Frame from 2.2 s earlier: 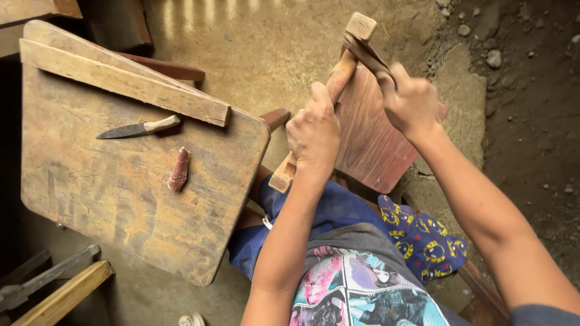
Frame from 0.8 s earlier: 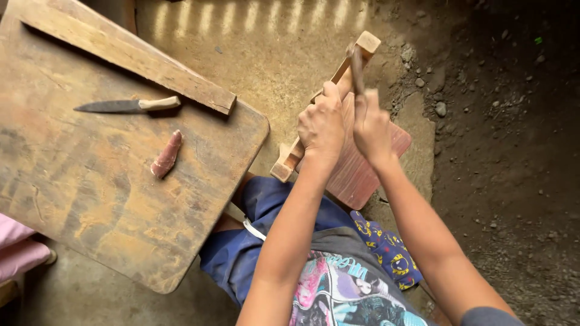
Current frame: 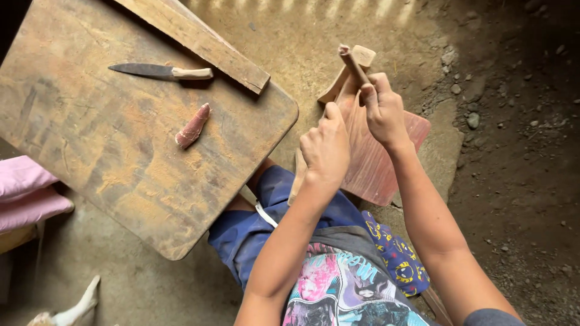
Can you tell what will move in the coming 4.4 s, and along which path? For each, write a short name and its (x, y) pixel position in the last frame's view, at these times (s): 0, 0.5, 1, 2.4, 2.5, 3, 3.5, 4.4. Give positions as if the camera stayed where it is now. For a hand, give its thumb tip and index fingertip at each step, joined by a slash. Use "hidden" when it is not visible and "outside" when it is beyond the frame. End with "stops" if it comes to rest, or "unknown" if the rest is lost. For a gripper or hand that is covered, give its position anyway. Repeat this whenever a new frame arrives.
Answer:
sandpaper-wrapped stick: (364, 81) (372, 90) (375, 85) (392, 104) (377, 90) (380, 96) (414, 101) (399, 85)
small wooden chair with reddish seat: (358, 145) (338, 161) (337, 162) (351, 137) (352, 142) (351, 144) (376, 131) (388, 125)
left hand: (330, 120)/(332, 120) (339, 117)/(338, 119) (330, 120)/(331, 123) (336, 127)/(333, 122) (333, 129)/(331, 123) (338, 129)/(334, 125) (347, 137)/(331, 117) (352, 132)/(337, 124)
right hand: (367, 87)/(362, 89) (382, 93)/(377, 89) (378, 87)/(369, 86) (384, 96)/(383, 97) (365, 84)/(370, 87) (379, 89)/(374, 94) (414, 95)/(399, 101) (392, 89)/(383, 86)

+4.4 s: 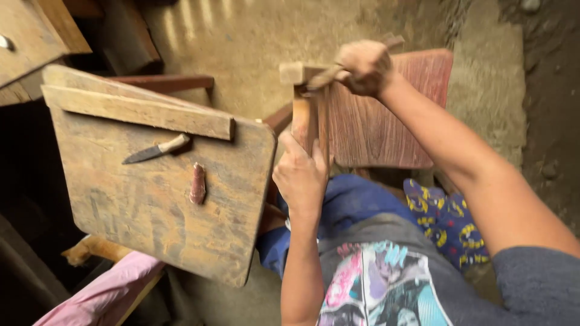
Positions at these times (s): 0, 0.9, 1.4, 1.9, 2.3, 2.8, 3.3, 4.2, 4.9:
sandpaper-wrapped stick: (349, 69) (328, 30) (337, 4) outside (333, 30) outside hidden hidden hidden
small wooden chair with reddish seat: (349, 122) (329, 158) (339, 147) (313, 136) (326, 130) (315, 140) (334, 137) (331, 125) (334, 128)
left hand: (315, 145)/(293, 147) (305, 112)/(300, 108) (310, 76)/(303, 56) (286, 91)/(290, 94) (287, 86)/(287, 92) (288, 78)/(289, 78) (306, 61)/(304, 60) (307, 46)/(303, 43) (307, 42)/(306, 36)
right hand: (339, 81)/(337, 74) (336, 38)/(342, 34) (334, 44)/(332, 34) outside/(356, 1) (339, 29)/(330, 19) outside outside outside (351, 5)/(356, 4)

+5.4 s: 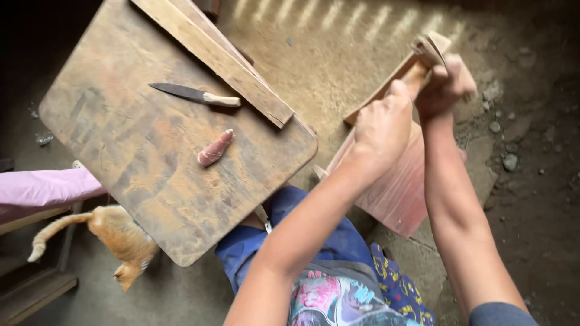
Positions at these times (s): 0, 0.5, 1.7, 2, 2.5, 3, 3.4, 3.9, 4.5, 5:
sandpaper-wrapped stick: (440, 63) (439, 74) (477, 111) (434, 118) (411, 137) (409, 149) (358, 219) (368, 188) (390, 156) (402, 181)
small wooden chair with reddish seat: (394, 158) (406, 154) (400, 156) (389, 169) (365, 181) (368, 189) (347, 190) (329, 194) (359, 177) (355, 170)
left hand: (394, 95)/(397, 98) (393, 101)/(392, 98) (386, 111)/(385, 111) (372, 128)/(375, 127) (351, 158)/(351, 158) (359, 169)/(347, 157) (317, 217)/(311, 202) (309, 218)/(305, 206) (343, 177)/(339, 174) (347, 179)/(339, 170)
right hand: (447, 67)/(440, 72) (448, 75)/(440, 74) (470, 105)/(464, 106) (433, 114)/(436, 121) (376, 122)/(397, 130) (381, 125)/(402, 138) (350, 201)/(338, 176) (351, 169)/(346, 148) (365, 142)/(354, 125) (372, 155)/(362, 134)

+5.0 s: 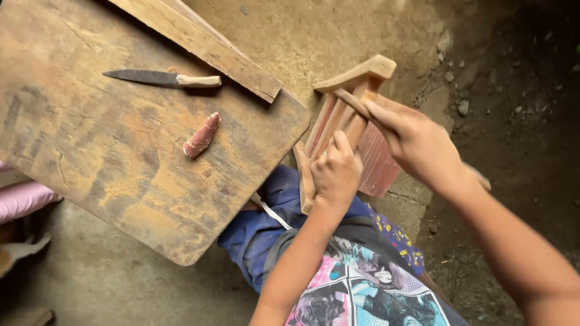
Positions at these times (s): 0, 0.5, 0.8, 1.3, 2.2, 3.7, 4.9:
sandpaper-wrapped stick: (408, 138) (397, 142) (407, 144) (409, 109) (388, 103) (373, 157) (385, 157)
small wooden chair with reddish seat: (353, 136) (362, 129) (368, 130) (366, 133) (374, 133) (380, 152) (393, 158)
left hand: (346, 146)/(339, 138) (346, 142)/(341, 139) (345, 145)/(341, 142) (352, 141)/(345, 137) (353, 141)/(340, 135) (339, 184)/(333, 156) (348, 183)/(336, 164)
right hand: (375, 117)/(361, 98) (373, 137)/(357, 120) (378, 127)/(366, 110) (382, 107)/(365, 88) (373, 101)/(364, 85) (366, 158)/(367, 142) (375, 156)/(379, 137)

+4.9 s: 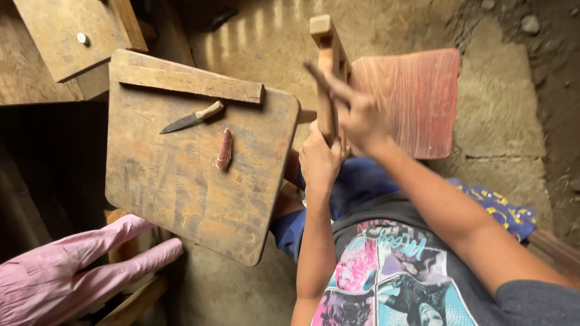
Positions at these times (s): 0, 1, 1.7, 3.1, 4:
sandpaper-wrapped stick: (340, 98) (338, 98) (337, 87) (340, 122) (337, 157)
small wooden chair with reddish seat: (372, 101) (376, 102) (379, 93) (333, 154) (337, 139)
left hand: (337, 141)/(322, 130) (335, 144)/(317, 134) (337, 144)/(320, 137) (319, 175)/(306, 161) (325, 175)/(312, 159)
right hand: (332, 101)/(321, 82) (334, 89)/(323, 71) (334, 87)/(330, 63) (319, 120)/(304, 101) (328, 150)/(313, 130)

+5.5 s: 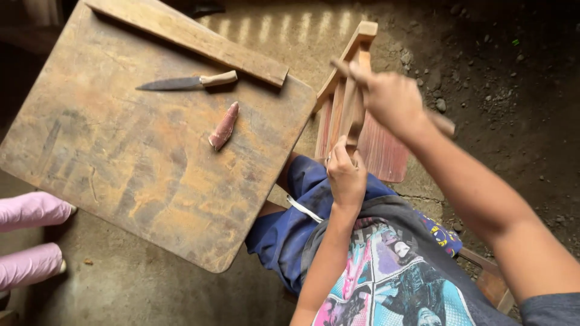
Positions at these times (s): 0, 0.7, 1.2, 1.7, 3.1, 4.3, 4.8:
sandpaper-wrapped stick: (391, 96) (394, 93) (390, 90) (384, 111) (379, 119) (395, 88) (402, 86)
small wooden chair with reddish seat: (362, 127) (371, 117) (370, 119) (367, 124) (391, 95) (376, 113) (352, 101)
left hand: (357, 154)/(346, 138) (357, 153)/(346, 133) (356, 151)/(346, 130) (358, 154)/(346, 133) (361, 147)/(350, 129) (365, 134)/(346, 120) (346, 116)/(349, 113)
right hand: (360, 92)/(346, 82) (369, 85)/(360, 72) (367, 82)/(356, 61) (374, 94)/(354, 71) (377, 121)/(382, 99) (369, 77)/(358, 65) (371, 79)/(361, 69)

